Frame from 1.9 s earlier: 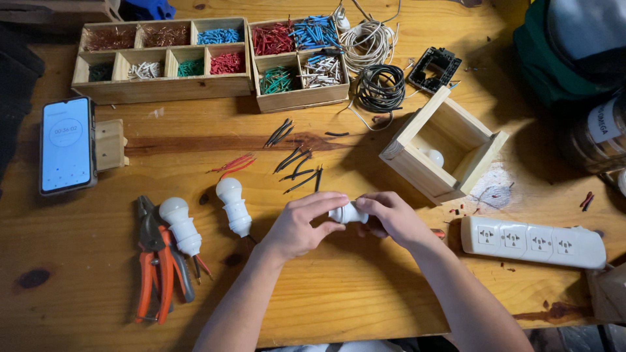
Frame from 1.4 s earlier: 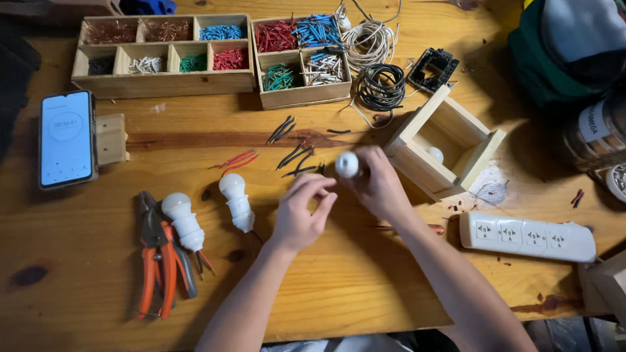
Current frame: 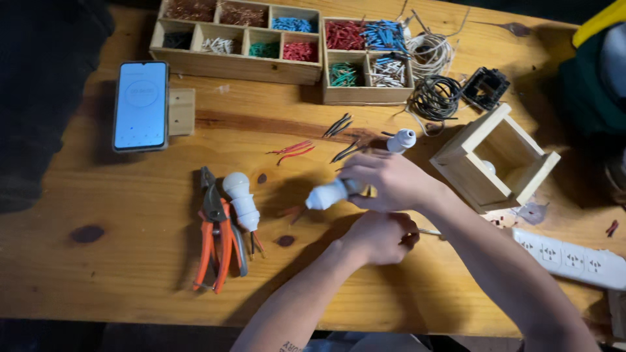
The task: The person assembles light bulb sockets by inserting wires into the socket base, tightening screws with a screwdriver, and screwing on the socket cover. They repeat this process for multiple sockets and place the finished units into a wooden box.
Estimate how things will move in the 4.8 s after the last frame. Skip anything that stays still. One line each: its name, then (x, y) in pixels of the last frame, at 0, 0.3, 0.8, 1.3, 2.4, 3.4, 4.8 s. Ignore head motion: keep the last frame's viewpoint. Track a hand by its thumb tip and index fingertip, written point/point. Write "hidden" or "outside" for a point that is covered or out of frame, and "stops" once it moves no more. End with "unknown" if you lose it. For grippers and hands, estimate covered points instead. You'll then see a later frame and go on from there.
white light bulb: (352, 184) (423, 195) (423, 221) (420, 213) (416, 210) (427, 216) (453, 200)
white domed socket cap: (316, 199) (396, 167) (388, 198) (380, 192) (380, 187) (382, 191) (347, 182)
white cylindrical socket cover: (334, 193) (410, 181) (403, 208) (395, 202) (397, 196) (400, 201) (364, 186)
short black wire: (295, 216) (329, 200) (378, 177) (367, 174) (367, 168) (369, 173) (323, 184)
short red wire: (291, 211) (323, 200) (370, 183) (365, 178) (368, 174) (370, 174) hidden
left hand: (412, 240)/(410, 239) (410, 222)/(411, 224) (415, 216)/(406, 191) (410, 204)/(398, 187) (414, 197)/(395, 192) (412, 206)/(393, 175) (375, 185)/(357, 173)
right hand: (347, 199)/(339, 179) (421, 189)/(413, 181) (414, 212)/(406, 220) (426, 211)/(407, 210) (398, 226)/(415, 190) (408, 221)/(428, 205) (444, 210)/(463, 195)

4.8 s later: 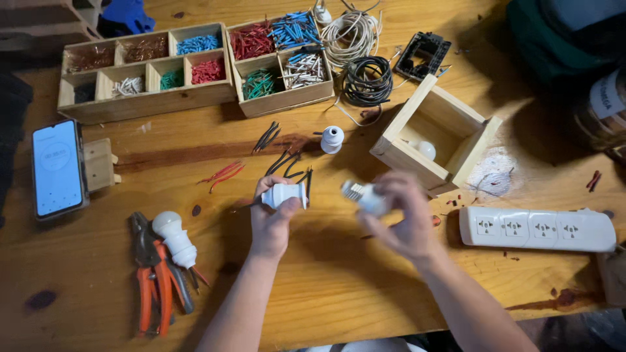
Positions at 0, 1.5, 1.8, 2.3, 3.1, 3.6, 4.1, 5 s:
white light bulb: (370, 198) (427, 135) stops
white domed socket cap: (273, 197) (311, 197) (312, 195) (306, 202) (312, 201) (306, 205) (315, 202) (320, 204)
white cylindrical socket cover: (292, 197) (334, 199) (333, 199) (327, 207) (337, 205) (331, 210) (340, 205) (338, 204)
short black wire: (245, 205) (288, 195) (288, 201) (282, 205) (290, 190) (286, 195) (292, 197) (298, 202)
left hand: (294, 196)/(280, 185) (331, 208)/(321, 190) (337, 202)/(325, 193) (324, 198)/(316, 197) (334, 207)/(323, 191) (328, 198)/(317, 203) (333, 212)/(325, 196) (340, 222)/(331, 185)
right hand: (360, 211)/(378, 191) (338, 214)/(339, 190) (334, 213)/(337, 194) (332, 214)/(324, 208) (335, 217)/(340, 199) (329, 218)/(329, 211) (338, 218)/(344, 198) (348, 207)/(337, 189)

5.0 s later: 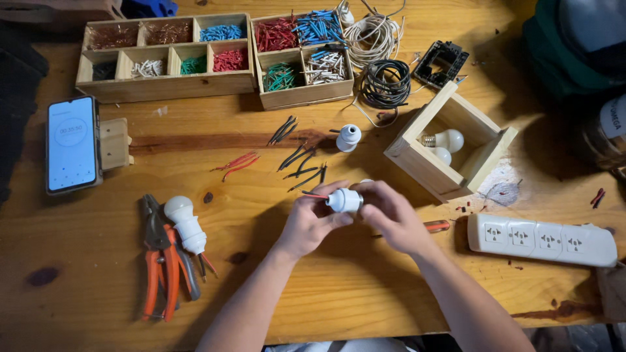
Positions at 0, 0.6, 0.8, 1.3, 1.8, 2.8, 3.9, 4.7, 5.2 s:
white domed socket cap: (336, 200) (340, 204) (338, 202) (342, 198) (339, 193) (341, 195) (314, 179) (312, 177) (349, 197)
white cylindrical socket cover: (354, 201) (358, 205) (350, 209) (356, 203) (356, 197) (357, 198) (371, 185) stops
threaded metal socket core: hidden hidden hidden hidden hidden hidden (330, 181) (383, 190) (374, 191)
short black wire: (314, 197) (324, 204) (321, 188) (319, 192) (314, 191) (315, 192) (292, 177) (354, 182) (348, 185)
short red wire: (314, 194) (321, 187) (323, 185) (324, 186) (318, 185) (318, 187) (291, 181) (349, 181) (352, 180)
left hand: (357, 219)/(348, 182) (343, 210)/(348, 186) (338, 201)/(346, 186) (346, 207)/(345, 185) (343, 199)/(338, 185) (346, 202)/(339, 183) (316, 180)/(313, 174) (316, 184)/(308, 171) (363, 207)/(354, 189)
right hand: (364, 205)/(353, 187) (352, 223)/(357, 201) (341, 221)/(357, 206) (362, 202)/(352, 192) (353, 211)/(362, 186) (360, 198)/(351, 182) (371, 197)/(371, 173) (381, 203)/(384, 180) (376, 202)/(377, 180)

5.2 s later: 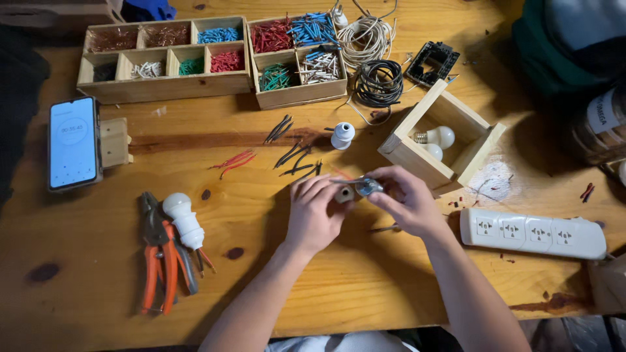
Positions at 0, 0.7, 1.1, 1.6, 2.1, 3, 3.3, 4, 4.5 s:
threaded metal socket core: (368, 187) (334, 227) (339, 226) stops
orange-handled screwdriver: (393, 228) (401, 226) (396, 222) (392, 223) (390, 225) (388, 226) (383, 224) (375, 222) (374, 223)
short black wire: (342, 181) (322, 238) hidden hidden hidden hidden hidden hidden hidden
short red wire: (346, 176) hidden hidden hidden hidden (344, 221) stops
left hand: (357, 202)/(348, 185) (334, 230)/(334, 226) (339, 230)/(343, 223) stops
right hand: (370, 197)/(371, 176) (408, 236)/(413, 220) (400, 229)/(400, 219) (396, 230)/(395, 219) (396, 228)/(393, 221) (389, 231)/(388, 223) (382, 228)/(382, 224) (375, 223)/(377, 225) (370, 227)/(374, 221)

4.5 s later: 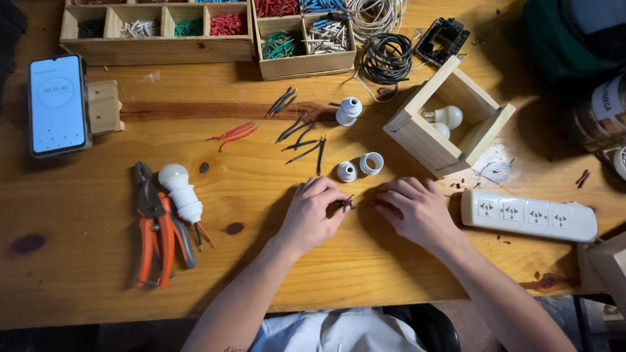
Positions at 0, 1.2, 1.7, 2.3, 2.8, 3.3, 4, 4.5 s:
orange-handled screwdriver: (379, 202) (391, 199) (391, 199) (396, 199) (407, 201) (398, 214) (394, 207) (389, 207)
short black wire: hidden (324, 176) (302, 149) stops
short red wire: (349, 199) hidden (223, 133) stops
left hand: (344, 210)/(347, 203) (325, 174)/(323, 177) (300, 170)/(300, 170) (312, 184)/(320, 174) (350, 223)/(355, 186) (348, 214)/(351, 205) stops
right hand: (375, 206)/(380, 200) (383, 166)/(377, 154) (398, 165)/(393, 160) (400, 197)/(403, 188) (405, 209)/(405, 197) (405, 220)/(402, 212) (389, 213)/(390, 201) (387, 213)/(385, 208)

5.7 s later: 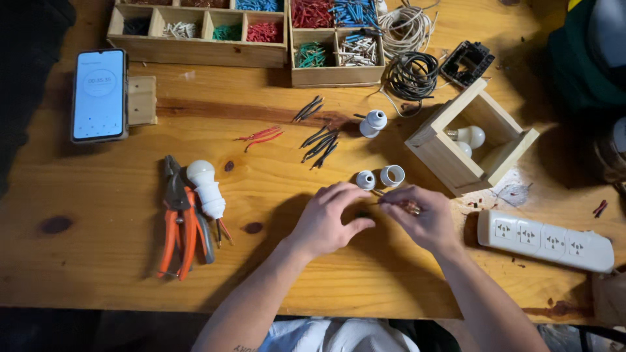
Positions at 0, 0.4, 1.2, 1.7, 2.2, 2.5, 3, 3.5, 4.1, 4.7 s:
white domed socket cap: (365, 180) (365, 180) (364, 179) (381, 177) (379, 181) (380, 183) (381, 183) (379, 185) stops
threaded metal socket core: hidden (363, 216) (365, 223) (364, 171) (364, 178) (367, 183) (368, 181) (368, 185) stops
left hand: (373, 221)/(371, 193) (288, 174)/(295, 173) (361, 233)/(365, 213) (366, 176)/(369, 154) (362, 188)/(361, 167) (372, 190)/(370, 171) (373, 188)/(366, 171) (373, 193)/(367, 174) (377, 196)/(376, 175) (374, 195)/(379, 172)
right hand: (381, 208)/(383, 200) (379, 200)/(380, 186) (373, 197)/(373, 179) (374, 185)/(380, 173) (389, 191)/(393, 177) (389, 190)/(389, 179) (393, 188)/(393, 178) (385, 197)/(388, 177) (382, 198)/(382, 172) (381, 199)/(380, 173)

